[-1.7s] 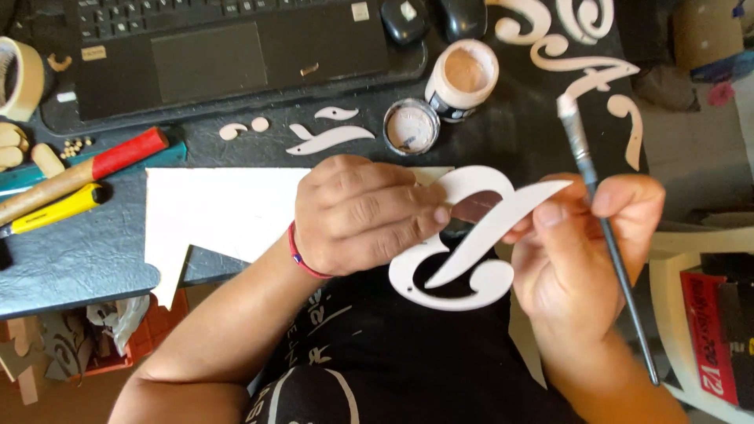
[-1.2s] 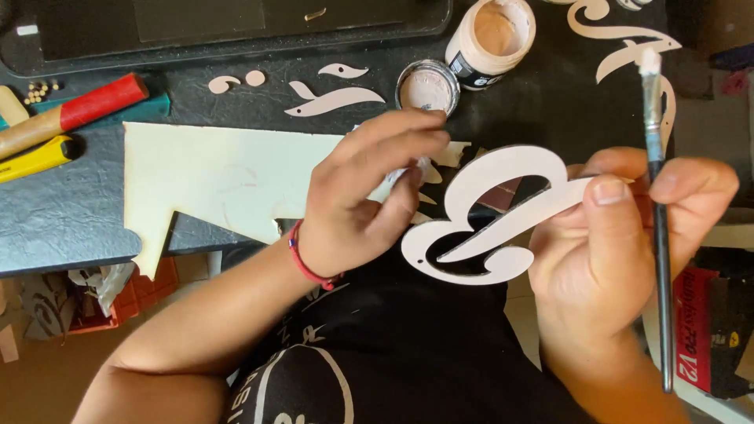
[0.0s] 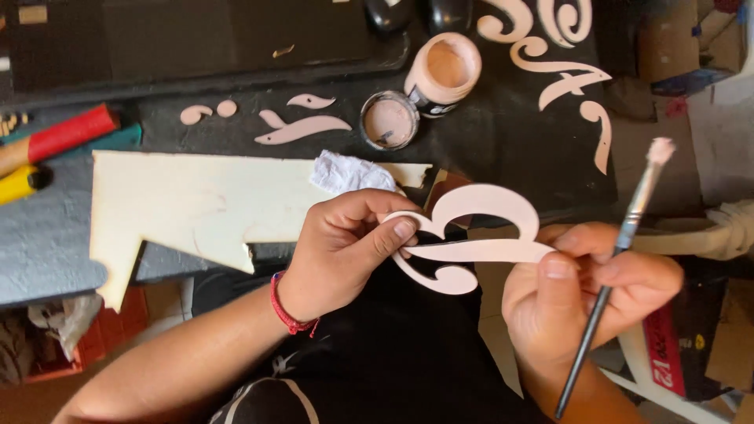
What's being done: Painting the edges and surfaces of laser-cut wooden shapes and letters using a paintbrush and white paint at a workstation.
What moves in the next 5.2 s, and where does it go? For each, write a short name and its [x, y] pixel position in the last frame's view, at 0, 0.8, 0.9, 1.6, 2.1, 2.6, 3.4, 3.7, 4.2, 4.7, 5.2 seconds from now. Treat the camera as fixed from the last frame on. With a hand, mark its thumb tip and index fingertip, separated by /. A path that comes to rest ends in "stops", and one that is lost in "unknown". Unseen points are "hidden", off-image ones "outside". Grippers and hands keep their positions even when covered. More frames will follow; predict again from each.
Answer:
white script letter B: [471, 245] [561, 170] [544, 161] stops
paintbrush: [613, 271] [576, 243] [570, 236] [561, 243] [559, 237] [589, 257] [641, 280] [639, 277] [635, 280] [571, 302] [605, 266]
long white forked wooden swoosh: [302, 127] [302, 127] [302, 127] [302, 127] [302, 127] [315, 123] [553, 69] [536, 75] [502, 76] stops
left hand: [413, 224]/[423, 223] [549, 164]/[555, 133] [530, 192]/[532, 179] [312, 159]/[268, 169] [290, 140]/[282, 127] [286, 137]/[286, 116] [523, 67]/[507, 49] [506, 76]/[488, 68] outside [286, 97]/[277, 86] [295, 99]/[283, 97]
right hand: [561, 260]/[611, 276] [573, 199]/[566, 226] [562, 198]/[560, 216] [542, 213]/[550, 222] [530, 213]/[531, 230] [563, 228]/[565, 243] [620, 254]/[615, 267] [620, 253]/[615, 266] [613, 262]/[610, 270] [577, 241]/[571, 227] [580, 236]/[586, 254]

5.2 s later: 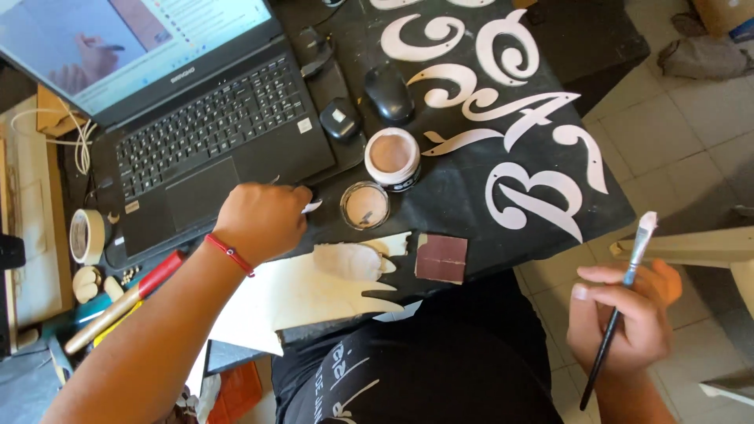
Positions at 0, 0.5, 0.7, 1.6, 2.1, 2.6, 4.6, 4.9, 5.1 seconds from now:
paintbrush: [619, 309] [651, 301] [683, 298] [706, 298] hidden hidden hidden hidden [686, 392]
small white wooden tilde: [312, 206] [339, 100] [409, 10] [445, 4] hidden hidden hidden hidden hidden
left hand: [295, 214]/[290, 213] [338, 103]/[329, 101] [395, 22]/[396, 10] outside [216, 229]/[220, 217] [241, 245]/[243, 241] [215, 242]/[210, 230] [228, 252]/[223, 252] [226, 255]/[225, 252]
right hand: [584, 278]/[591, 298] [616, 274]/[620, 288] [646, 278]/[659, 291] [666, 286]/[678, 293] unknown

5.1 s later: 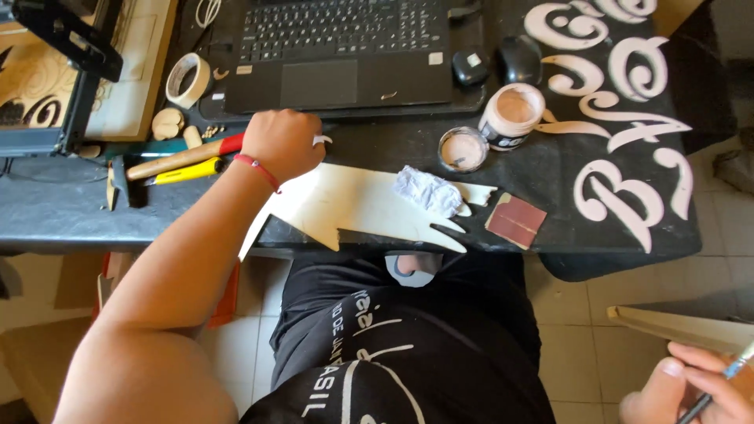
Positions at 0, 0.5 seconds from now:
paintbrush: [719, 384] outside
small white wooden comma: [322, 140] [549, 25]
left hand: [317, 140]/[311, 141] [552, 35]/[539, 29]
right hand: [678, 358]/[693, 373] [716, 369]/[727, 382]

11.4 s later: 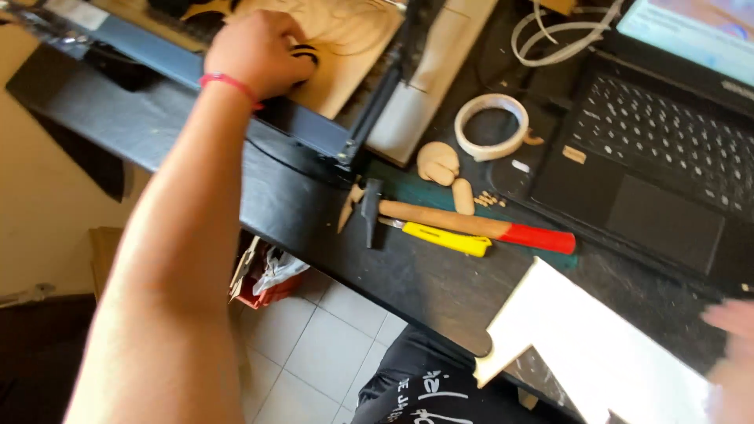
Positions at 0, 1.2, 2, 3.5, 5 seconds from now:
laser-cut plywood sheet: [330, 53] [330, 53] [330, 53] outside [322, 9]
left hand: [305, 64]/[303, 47] [302, 77]/[296, 64] [303, 79]/[303, 66] [342, 52]/[325, 33] outside/[325, 9]
right hand: [688, 306]/[662, 280] [400, 66]/[447, 12] outside [395, 27]/[403, 34] [402, 30]/[386, 27]

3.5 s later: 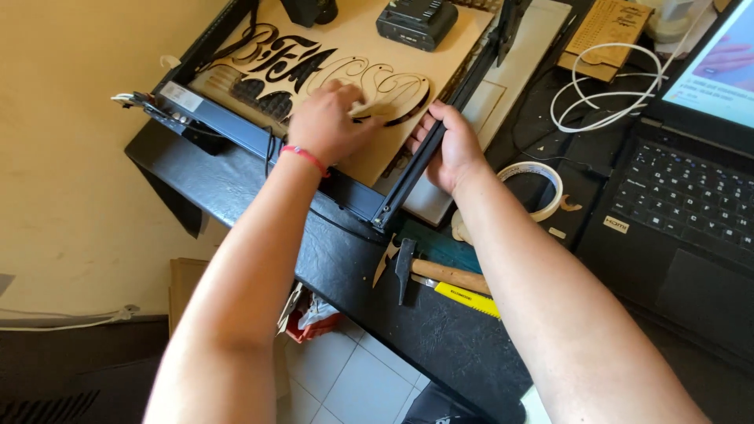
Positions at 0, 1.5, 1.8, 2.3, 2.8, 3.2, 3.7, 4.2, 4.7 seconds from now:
laser-cut plywood sheet: [353, 71] [359, 91] [341, 76] [343, 78] [339, 77] [342, 66] [334, 78] [326, 84] [328, 88]
left hand: [376, 125]/[363, 107] [359, 63]/[361, 93] [348, 104]/[345, 111] [381, 116]/[367, 116] [373, 109]/[370, 117] [377, 81]/[389, 86] [406, 73]/[405, 75] [406, 60]/[410, 73] [411, 54]/[415, 56]
right hand: [422, 105]/[431, 110] [430, 107]/[416, 103] [430, 107]/[438, 120] [441, 95]/[440, 109] [452, 81]/[416, 82] [449, 81]/[409, 85] [451, 80]/[416, 81] [459, 78]/[418, 75] [468, 78]/[422, 72]

